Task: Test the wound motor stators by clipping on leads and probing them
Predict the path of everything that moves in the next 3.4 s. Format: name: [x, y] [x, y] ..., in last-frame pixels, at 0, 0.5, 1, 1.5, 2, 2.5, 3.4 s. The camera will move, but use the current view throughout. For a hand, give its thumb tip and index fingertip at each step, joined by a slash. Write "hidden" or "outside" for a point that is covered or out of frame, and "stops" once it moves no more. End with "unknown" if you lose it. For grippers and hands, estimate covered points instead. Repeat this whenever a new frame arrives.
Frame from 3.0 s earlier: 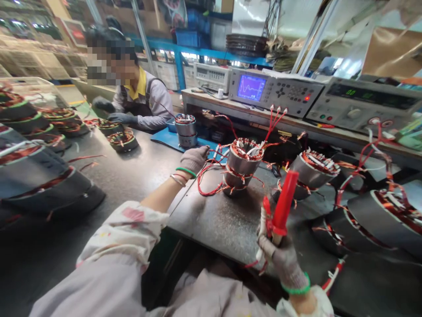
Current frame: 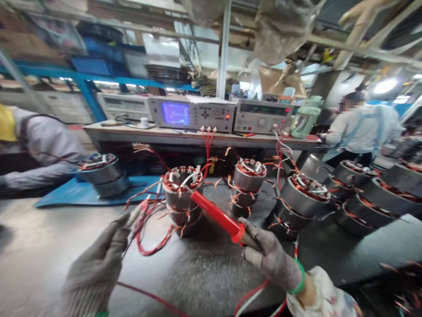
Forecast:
red high-voltage test probe: [226, 222] [221, 224] [273, 254] [288, 234] [292, 232] [284, 248] [289, 220]
red test clip bundle with white sleeves: [138, 214] [142, 212] [233, 231] [253, 205] [241, 210] [233, 218] [241, 190]
left hand: [128, 231]/[132, 215] [136, 224]/[133, 212] [215, 244]/[214, 227] [235, 214]/[234, 204] [230, 215]/[229, 205] [224, 226]/[224, 219] [230, 198]/[229, 186]
right hand: [245, 254]/[237, 223] [239, 253]/[231, 221] [299, 290]/[293, 256] [310, 265]/[309, 237] [306, 260]/[303, 233] [308, 283]/[298, 256] [306, 251]/[299, 226]

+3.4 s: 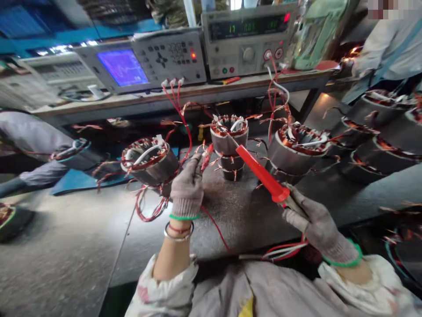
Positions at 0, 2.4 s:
red high-voltage test probe: [268, 181] [305, 221]
red test clip bundle with white sleeves: [206, 158] [295, 229]
left hand: [199, 166]/[199, 153] [155, 226]/[161, 217]
right hand: [285, 209]/[281, 186] [244, 219]/[244, 212]

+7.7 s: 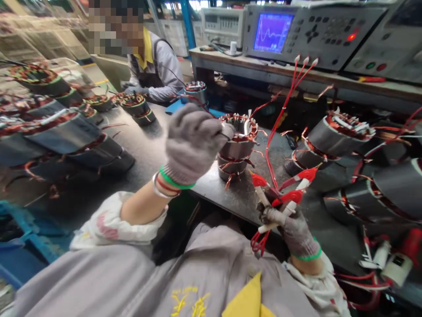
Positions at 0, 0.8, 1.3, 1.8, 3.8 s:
red alligator clip with white handle: [261, 190] [218, 205] [198, 202] [200, 211] hidden
red alligator clip with long white handle: [300, 188] [241, 192] [222, 186] hidden [231, 162]
red alligator clip with white handle: [288, 201] [249, 213] hidden hidden [270, 161]
left hand: [217, 133]/[215, 133] [230, 199]/[228, 193] [214, 192]/[212, 188] [215, 204]/[221, 201] unknown
right hand: [266, 210]/[265, 202] [258, 212]/[262, 195] unknown

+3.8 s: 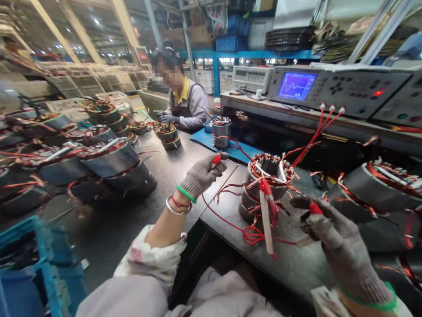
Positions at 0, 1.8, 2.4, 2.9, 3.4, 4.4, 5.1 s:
red alligator clip with white handle: hidden [217, 152] [209, 199] [212, 199] [215, 200] [216, 197] [217, 207]
red alligator clip with long white handle: [265, 207] [265, 207] [265, 208] [269, 232] [271, 237] [271, 237] [273, 257]
red alligator clip with white handle: [318, 214] [318, 157] [276, 215] [283, 237] [290, 181] [292, 177] [285, 259]
right hand: [304, 210]/[296, 199] [297, 166]/[301, 170] [268, 217]/[262, 202] [269, 239]/[263, 226] [286, 176]/[284, 177] [287, 177]/[287, 176] [267, 252]/[264, 236]

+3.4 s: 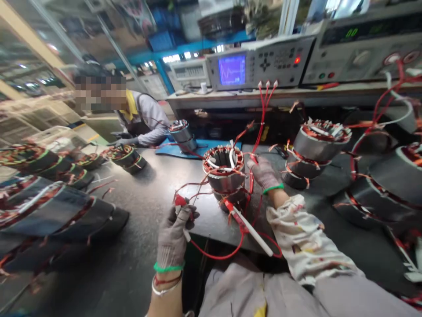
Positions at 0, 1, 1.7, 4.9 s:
red alligator clip with white handle: [181, 212] [179, 209] [192, 216] [194, 213]
red alligator clip with long white handle: [244, 223] [244, 223] [252, 240] [250, 227]
red alligator clip with white handle: [253, 164] [252, 160] [260, 238] [255, 185]
left hand: [190, 206]/[187, 206] [190, 205]/[188, 205] [200, 208]/[198, 208] [202, 206]/[196, 208]
right hand: [248, 161]/[248, 162] [248, 162]/[248, 161] [244, 239]/[241, 225] [248, 181]/[246, 180]

